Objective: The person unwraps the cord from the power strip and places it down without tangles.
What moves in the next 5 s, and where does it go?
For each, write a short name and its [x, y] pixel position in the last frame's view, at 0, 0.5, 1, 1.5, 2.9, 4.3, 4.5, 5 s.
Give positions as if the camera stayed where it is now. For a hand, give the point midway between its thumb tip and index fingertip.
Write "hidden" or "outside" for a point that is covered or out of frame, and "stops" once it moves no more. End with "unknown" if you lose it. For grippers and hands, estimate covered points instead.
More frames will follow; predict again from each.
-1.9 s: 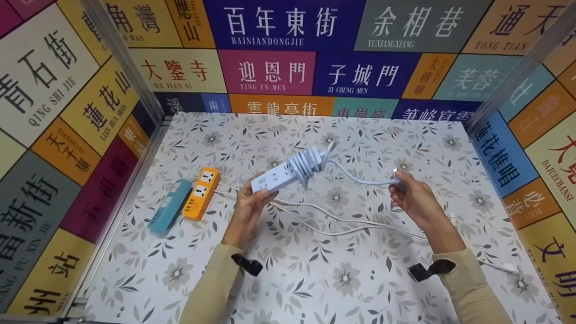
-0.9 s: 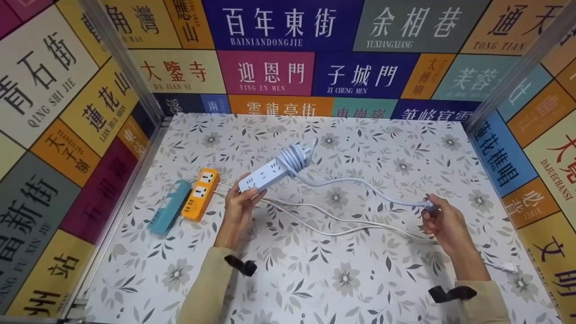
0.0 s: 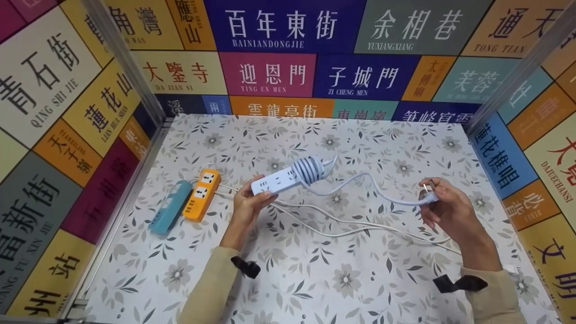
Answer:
light blue power strip with cord: [287, 178] [302, 195] [305, 206] [291, 188] [277, 175] [285, 177] stops
left hand: [272, 181] [287, 191] [287, 199] [277, 187] [264, 179] [271, 181] stops
right hand: [434, 186] [454, 136] [456, 130] [447, 152] [430, 223] [355, 209] [357, 206] [381, 180]

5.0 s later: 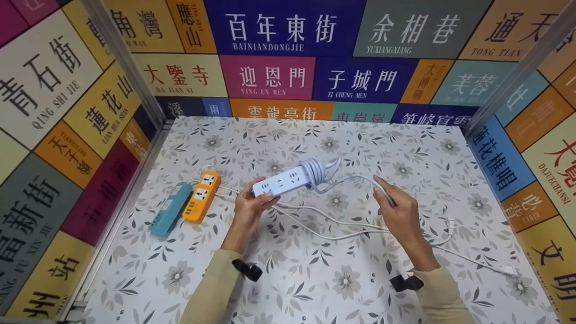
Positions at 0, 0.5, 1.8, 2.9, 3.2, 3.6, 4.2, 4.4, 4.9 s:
light blue power strip with cord: [288, 180] [297, 187] [310, 192] [302, 182] [293, 169] [285, 168] [293, 172] stops
left hand: [275, 183] [283, 187] [300, 195] [293, 187] [284, 177] [278, 175] [284, 179] stops
right hand: [381, 182] [383, 165] [391, 126] [398, 139] [393, 166] [388, 195] [389, 206] [386, 203] [362, 199]

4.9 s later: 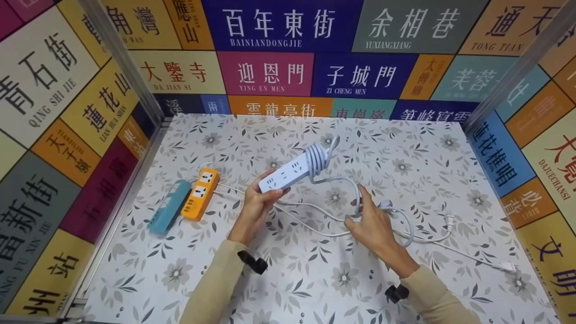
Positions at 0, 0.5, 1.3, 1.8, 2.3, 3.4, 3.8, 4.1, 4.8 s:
light blue power strip with cord: [292, 170] [295, 173] [295, 174] [299, 179] [306, 187] [290, 172] [279, 167] stops
left hand: [284, 177] [286, 177] [287, 178] [291, 181] [296, 187] [279, 178] [272, 174] stops
right hand: [360, 196] [370, 181] [372, 162] [372, 145] [392, 116] [397, 143] [389, 178] [386, 194] [389, 201]

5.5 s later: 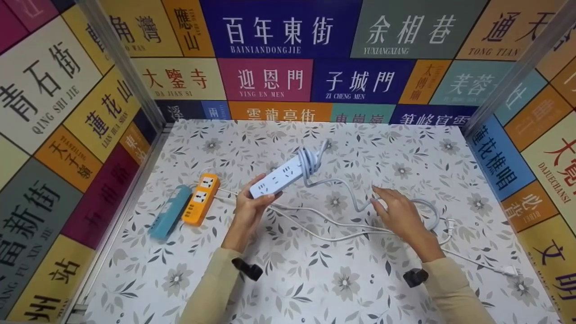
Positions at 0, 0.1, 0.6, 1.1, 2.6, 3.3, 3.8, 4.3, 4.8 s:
light blue power strip with cord: [283, 175] [283, 176] [283, 174] [283, 176] [297, 198] [284, 183] [269, 169] [265, 170] [272, 172]
left hand: [275, 182] [275, 181] [275, 181] [276, 182] [285, 198] [272, 188] [261, 178] [259, 178] [265, 179]
right hand: [376, 190] [369, 188] [350, 184] [357, 181] [383, 126] [372, 153] [369, 185] [367, 207] [375, 191]

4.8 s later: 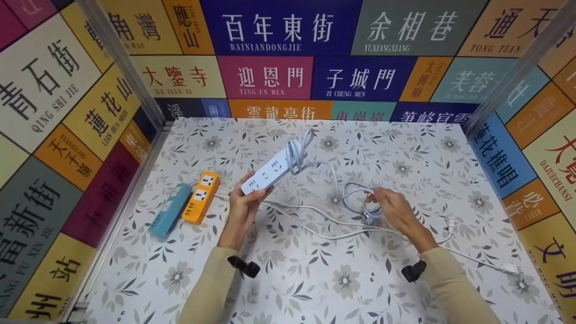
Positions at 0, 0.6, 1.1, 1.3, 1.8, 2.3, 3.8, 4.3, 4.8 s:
light blue power strip with cord: [272, 170] [275, 171] [275, 173] [276, 175] [279, 179] [289, 189] [273, 175] [272, 171] [264, 169]
left hand: [265, 178] [268, 178] [269, 180] [269, 181] [273, 184] [279, 191] [266, 181] [264, 178] [257, 177]
right hand: [376, 189] [357, 176] [345, 185] [347, 185] [346, 176] [363, 141] [383, 195] [404, 213] [411, 209]

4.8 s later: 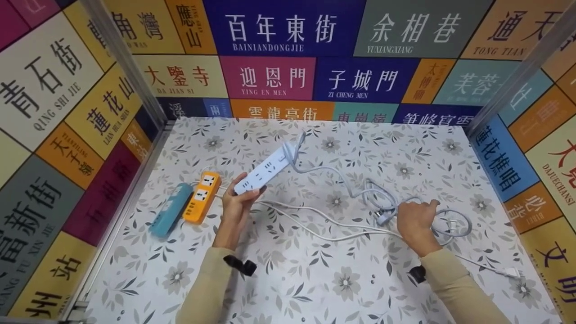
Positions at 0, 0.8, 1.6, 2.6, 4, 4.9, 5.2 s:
light blue power strip with cord: [265, 170] [272, 172] [272, 172] [279, 180] [269, 174] stops
left hand: [258, 178] [265, 179] [265, 180] [271, 185] [261, 183] stops
right hand: [412, 211] [363, 187] [353, 171] [367, 140] [369, 148] [364, 200] [367, 193]

